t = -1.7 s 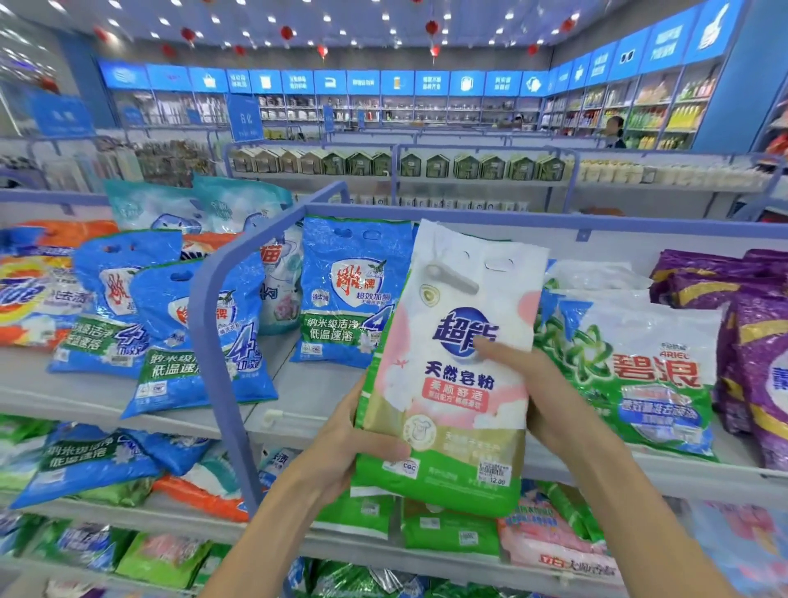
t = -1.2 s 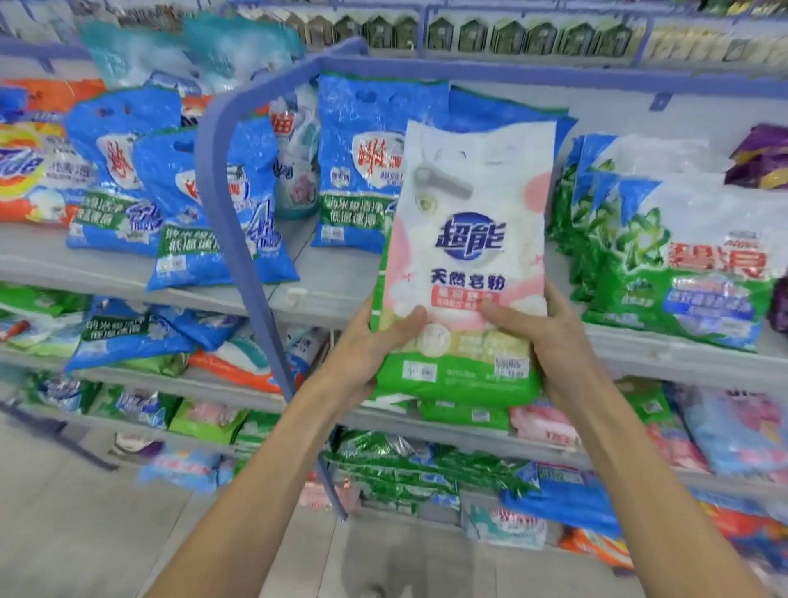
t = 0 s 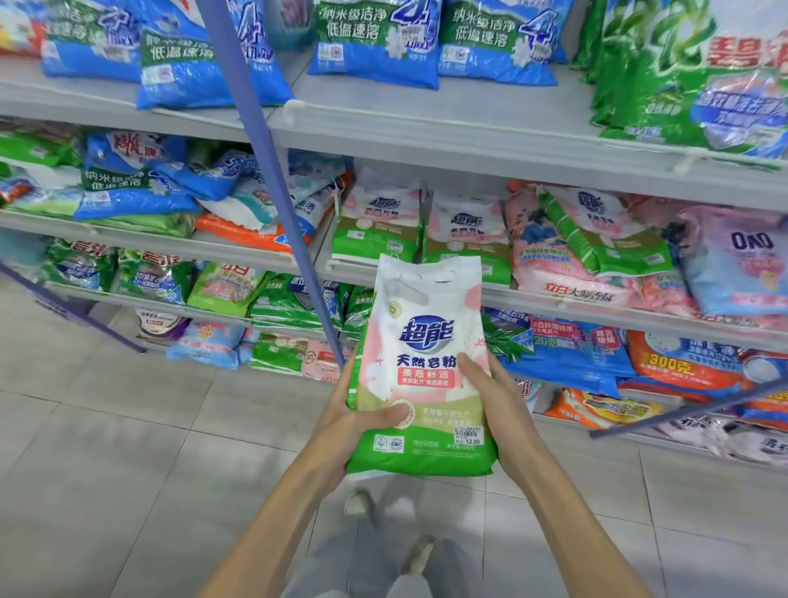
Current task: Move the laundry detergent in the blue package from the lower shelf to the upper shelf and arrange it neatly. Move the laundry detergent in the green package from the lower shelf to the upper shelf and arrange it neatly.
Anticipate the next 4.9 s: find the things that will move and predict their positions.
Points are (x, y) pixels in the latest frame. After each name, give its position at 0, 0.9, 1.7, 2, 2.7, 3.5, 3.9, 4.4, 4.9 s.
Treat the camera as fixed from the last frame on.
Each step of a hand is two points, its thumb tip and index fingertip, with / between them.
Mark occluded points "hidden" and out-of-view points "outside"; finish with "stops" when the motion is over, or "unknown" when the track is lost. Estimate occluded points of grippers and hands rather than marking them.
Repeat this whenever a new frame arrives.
white and green soap powder bag: (422, 366) (463, 230) (467, 231) (465, 240) stops
blue detergent bag: (89, 31) (89, 31) (89, 31) (89, 31) (89, 31) (89, 31) outside outside outside
blue detergent bag: (203, 52) (203, 52) (203, 52) (203, 52) (203, 52) (203, 52) (214, 27) (174, 22) outside
left hand: (410, 422)/(378, 349) (449, 232)/(433, 225) (443, 238)/(433, 230) (427, 233)/(425, 212) (252, 206)/(250, 178) (48, 3)/outside outside/(58, 7) outside outside
right hand: (456, 355)/(452, 340) (489, 235)/(491, 240) (489, 235)/(506, 225) (479, 257)/(491, 238) (333, 191)/(337, 165) (157, 12)/outside (187, 22)/(265, 31) outside outside

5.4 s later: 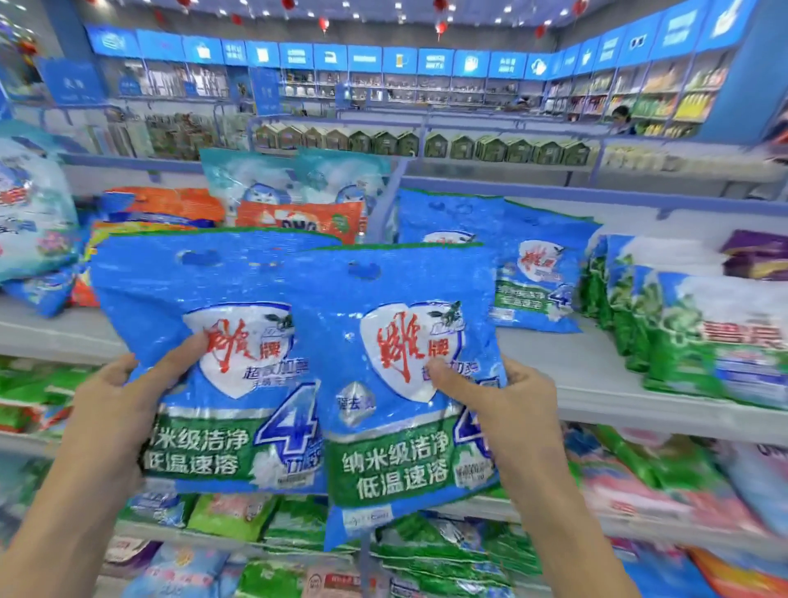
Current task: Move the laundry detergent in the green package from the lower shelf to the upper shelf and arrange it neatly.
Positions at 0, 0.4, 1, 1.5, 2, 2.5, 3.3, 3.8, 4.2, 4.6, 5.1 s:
blue detergent bag: (222, 364) (425, 367) (452, 278) (438, 286) (441, 283) (443, 280) (451, 282) stops
blue detergent bag: (400, 382) (601, 381) (606, 295) (547, 296) (550, 293) (550, 288) (544, 285) stops
left hand: (215, 352)/(217, 348) (400, 327)/(410, 349) (427, 239)/(432, 262) (433, 262)/(404, 267) (500, 338)/(454, 277) (496, 337)/(455, 278) (482, 398)/(456, 358) (283, 521)/(265, 472) (167, 594)/(164, 543) (171, 556)/(173, 519) (156, 439)/(116, 430)
right hand: (444, 370)/(453, 366) (645, 378)/(658, 363) (629, 284)/(658, 271) (558, 285)/(566, 285) (521, 352)/(555, 282) (521, 340)/(549, 286) (528, 395)/(525, 365) (363, 493)/(376, 446) (273, 552)/(295, 506) (247, 522)/(267, 502) (260, 398)/(299, 405)

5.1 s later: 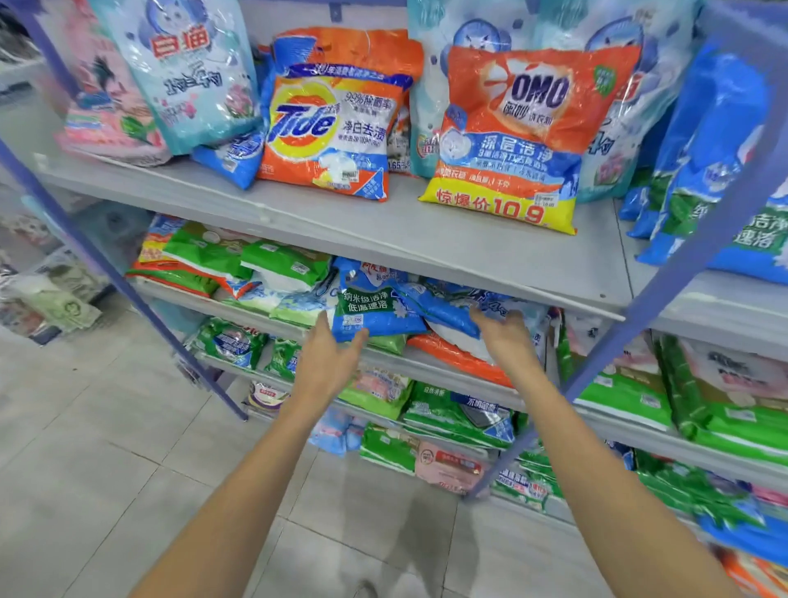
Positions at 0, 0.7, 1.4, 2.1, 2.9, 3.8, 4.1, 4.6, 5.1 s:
blue detergent bag: (372, 303) (367, 315) (359, 343) (449, 424) outside (713, 213) (748, 208) (734, 197) (706, 200)
blue detergent bag: (453, 308) (445, 319) (463, 345) (671, 502) outside outside outside outside outside
left hand: (368, 330)/(321, 313) (372, 332)/(363, 341) (363, 371)/(361, 363) (454, 471)/(432, 422) outside (766, 220)/(730, 181) outside outside outside
right hand: (472, 303)/(500, 315) (444, 324)/(454, 325) (458, 354)/(481, 342) outside/(697, 525) outside outside outside outside outside

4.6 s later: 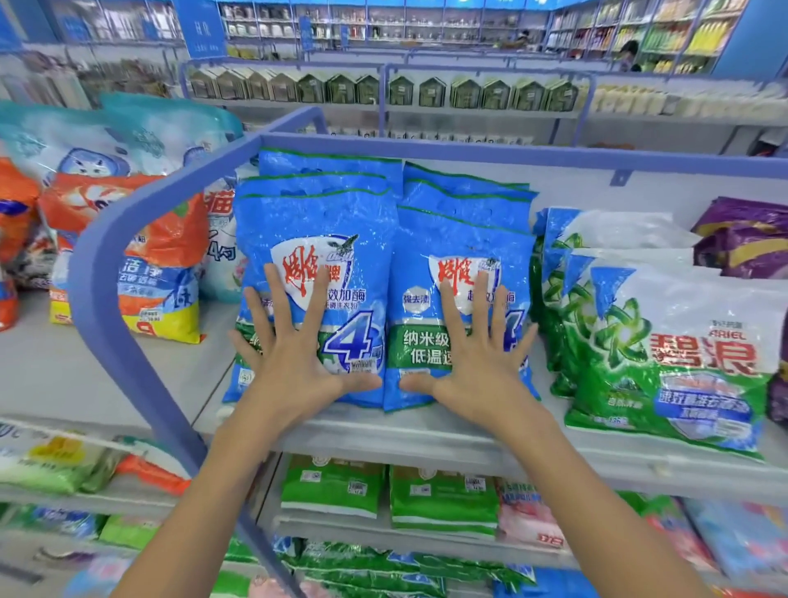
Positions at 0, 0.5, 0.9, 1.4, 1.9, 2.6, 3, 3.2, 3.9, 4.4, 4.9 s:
blue detergent bag: (316, 296) (317, 296) (324, 283) stops
blue detergent bag: (458, 308) (461, 308) (471, 287) (469, 299) stops
left hand: (391, 378)/(325, 265) (379, 394)/(318, 273) (382, 397)/(323, 278) (351, 403)/(316, 330) (274, 587)/(255, 501) outside outside outside outside outside outside
right hand: (393, 376)/(446, 278) (381, 408)/(442, 289) (382, 381)/(446, 283) (413, 410)/(442, 355) (408, 594)/(433, 514) outside outside outside outside outside outside

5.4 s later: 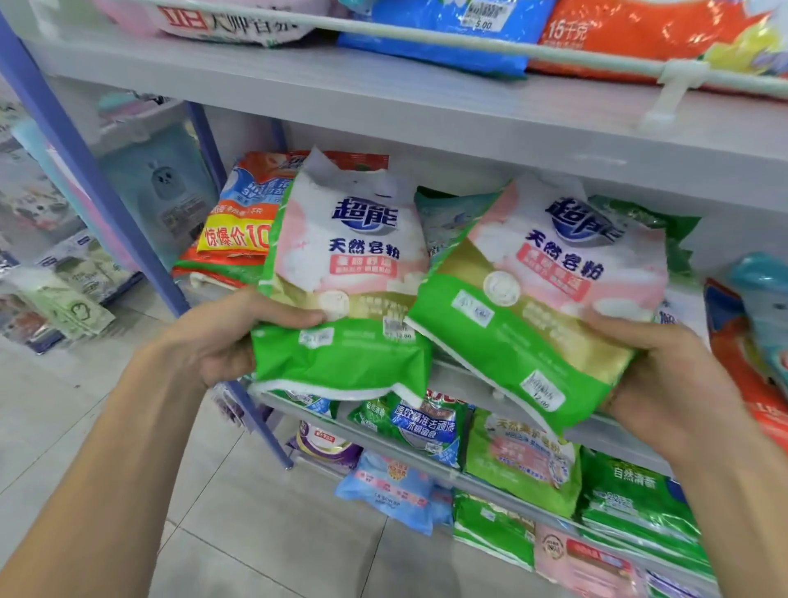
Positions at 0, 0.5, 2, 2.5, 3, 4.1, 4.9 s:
white and green soap powder bag: (348, 281) (341, 339) hidden hidden hidden outside outside
white and green soap powder bag: (542, 300) (572, 341) hidden hidden hidden outside outside
left hand: (335, 310)/(348, 300) (328, 371)/(352, 356) unknown
right hand: (580, 307)/(557, 288) (595, 377)/(564, 365) unknown

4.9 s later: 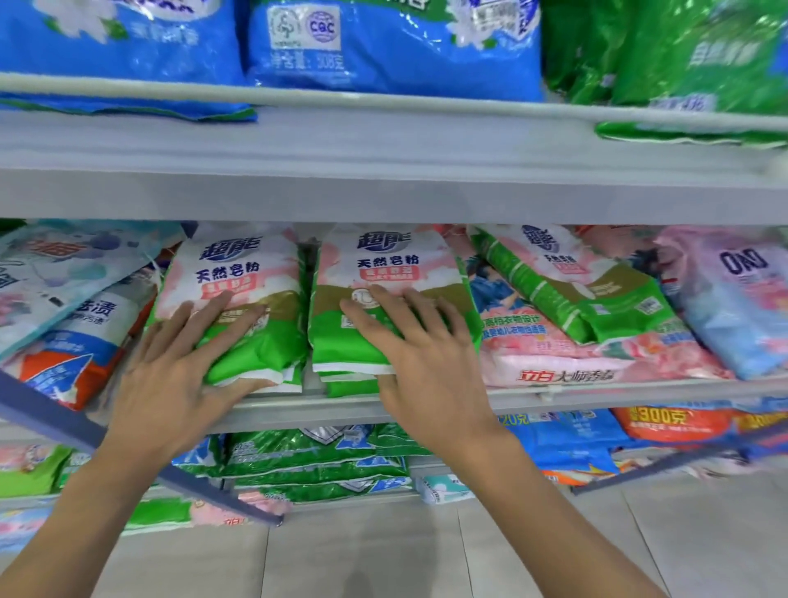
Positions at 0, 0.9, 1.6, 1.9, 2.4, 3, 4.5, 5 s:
white and green soap powder bag: (232, 306) (215, 314) (215, 314) (215, 314) (215, 314) (215, 314) (215, 314) hidden
white and green soap powder bag: (573, 281) (573, 281) (575, 307) (604, 305) (459, 292) (196, 306) (316, 308) hidden
left hand: (266, 374)/(256, 311) (617, 318)/(573, 308) (610, 311)/(568, 304) (597, 313)/(566, 286) (402, 293)/(368, 268) (139, 302)/(139, 301) (600, 450)/(524, 398) (776, 363)/(715, 311)
right hand: (397, 379)/(357, 307) (645, 298)/(652, 294) (615, 323)/(611, 323) (647, 325)/(632, 311) (489, 306)/(475, 258) (268, 303)/(273, 265) (692, 439)/(696, 392) outside

